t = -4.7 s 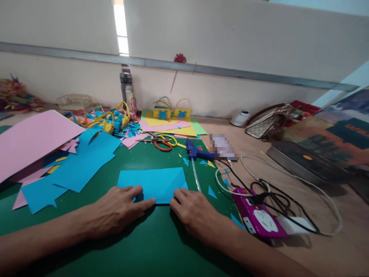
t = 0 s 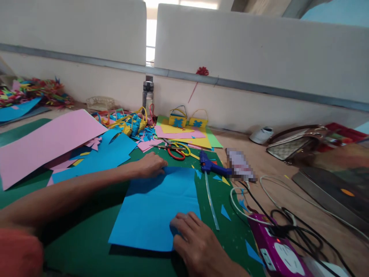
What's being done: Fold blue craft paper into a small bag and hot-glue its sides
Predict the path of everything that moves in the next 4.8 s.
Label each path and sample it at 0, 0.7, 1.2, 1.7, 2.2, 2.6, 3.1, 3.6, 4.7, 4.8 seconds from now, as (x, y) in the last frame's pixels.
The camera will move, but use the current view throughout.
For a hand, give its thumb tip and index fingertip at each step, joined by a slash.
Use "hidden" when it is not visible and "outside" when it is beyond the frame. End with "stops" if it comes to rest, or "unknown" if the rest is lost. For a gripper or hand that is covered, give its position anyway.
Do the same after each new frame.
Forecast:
creased blue craft paper sheet: (159, 206) (159, 204) (164, 206) (162, 203) (163, 201) (162, 201) (158, 196) (161, 200) (164, 209) (163, 209)
right hand: (174, 243)/(175, 250) (164, 247)/(171, 243) (168, 235)/(170, 240) (167, 236)/(169, 240) (167, 237)/(169, 240) (167, 231)/(169, 235) (166, 207)/(159, 208) (157, 200)/(152, 195) (158, 202)/(154, 204) (158, 202)/(155, 205)

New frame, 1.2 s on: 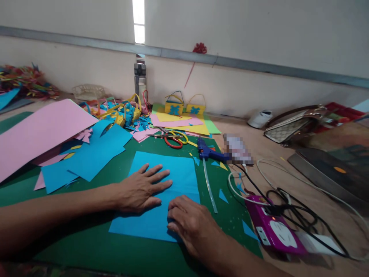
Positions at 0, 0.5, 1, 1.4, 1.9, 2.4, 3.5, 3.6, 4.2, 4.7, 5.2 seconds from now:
creased blue craft paper sheet: (163, 194) (161, 191) (161, 189) (161, 189) (156, 185) (160, 188) (163, 197) (162, 197) (165, 196) stops
left hand: (159, 201)/(171, 185) (146, 175)/(153, 162) (130, 148)/(132, 146) (139, 166)/(138, 154) (137, 164)/(137, 148) (138, 164)/(138, 156) (142, 181)/(151, 170) (143, 183)/(152, 169) (144, 187)/(153, 171) (147, 201)/(161, 182) (145, 227)/(163, 186)
right hand: (168, 220)/(170, 225) (167, 222)/(169, 225) (167, 223)/(169, 225) (167, 217)/(169, 221) (165, 194)/(158, 196) (156, 189)/(150, 184) (157, 191)/(153, 193) (157, 191)/(154, 194) (164, 190)/(159, 192) (166, 196)/(164, 200) (165, 189)/(164, 192)

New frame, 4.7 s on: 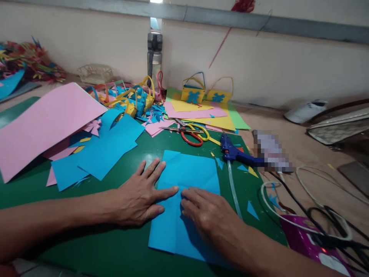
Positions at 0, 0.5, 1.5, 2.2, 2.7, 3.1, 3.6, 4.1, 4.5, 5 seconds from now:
creased blue craft paper sheet: (183, 206) (185, 208) (188, 211) (188, 216) (180, 227) (176, 234) (170, 234) (170, 227) (168, 222) (168, 222)
left hand: (161, 208)/(179, 188) (161, 242)/(180, 194) (170, 209)/(171, 176) (159, 175)/(168, 171) (171, 198)/(164, 180) (169, 191)/(167, 177) (158, 181)/(164, 166) (151, 176)/(146, 177) (151, 175)/(147, 175) (153, 175)/(149, 175)
right hand: (184, 207)/(182, 210) (183, 198)/(182, 200) (187, 190)/(180, 188) (178, 177)/(175, 180) (170, 184)/(170, 187) (164, 180)/(165, 183) (163, 177)/(162, 178) (177, 175)/(169, 179) (186, 169)/(172, 173) (186, 170)/(177, 169)

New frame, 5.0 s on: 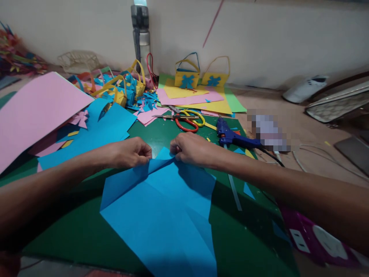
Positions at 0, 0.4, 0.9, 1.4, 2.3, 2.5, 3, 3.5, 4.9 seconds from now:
creased blue craft paper sheet: (165, 208) (170, 213) (178, 208) (175, 205) (185, 196) (186, 203) (187, 211) (189, 207) (189, 198)
left hand: (147, 163)/(142, 164) (155, 165)/(146, 168) (153, 166)/(156, 172) (152, 166)/(151, 174) (154, 165)/(149, 174) (160, 153)/(146, 171) (152, 167)/(166, 169) (157, 165)/(165, 167) (158, 161)/(154, 163)
right hand: (182, 156)/(173, 157) (164, 168)/(159, 167) (170, 163)/(166, 172) (164, 174)/(164, 185) (165, 168)/(162, 172) (164, 171)/(162, 173) (167, 167)/(164, 167) (164, 166)/(160, 162) (188, 162)/(175, 162)

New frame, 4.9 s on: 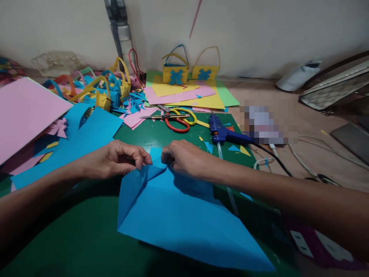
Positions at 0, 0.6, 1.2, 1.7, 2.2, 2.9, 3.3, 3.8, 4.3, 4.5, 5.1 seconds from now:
creased blue craft paper sheet: (179, 208) (178, 206) (182, 208) (181, 208) (180, 206) (180, 196) (181, 191) (182, 188) (182, 187) (180, 184) (178, 185)
left hand: (142, 170)/(138, 172) (141, 171)/(137, 173) (156, 207)/(154, 212) (144, 188)/(154, 198) (139, 168)/(140, 173) (140, 166)/(140, 168) (140, 164)/(139, 168) (139, 162)/(136, 168) (140, 163)/(138, 169) stops
right hand: (178, 165)/(165, 166) (173, 169)/(165, 166) (178, 169)/(166, 169) (175, 170)/(167, 170) (170, 171)/(167, 173) (162, 170)/(167, 171) (162, 168)/(169, 170) (159, 170)/(167, 168) (154, 174)/(165, 168) stops

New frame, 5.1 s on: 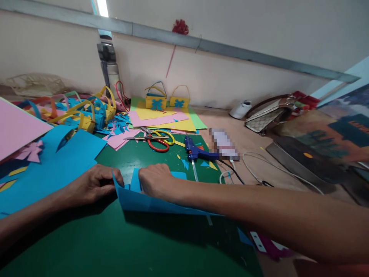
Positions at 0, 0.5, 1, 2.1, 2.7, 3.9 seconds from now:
creased blue craft paper sheet: (159, 202) (159, 195) (157, 193) (144, 191) (144, 188) (135, 184)
left hand: (121, 185)/(119, 192) (122, 187)/(120, 193) (120, 196)/(120, 202) (132, 195)/(139, 191) (103, 206)/(133, 173) (126, 201)/(130, 196)
right hand: (134, 194)/(142, 186) (147, 185)/(152, 172) (151, 159)/(157, 161) (161, 220)/(156, 209) (171, 193)/(166, 203) (151, 177)/(149, 197)

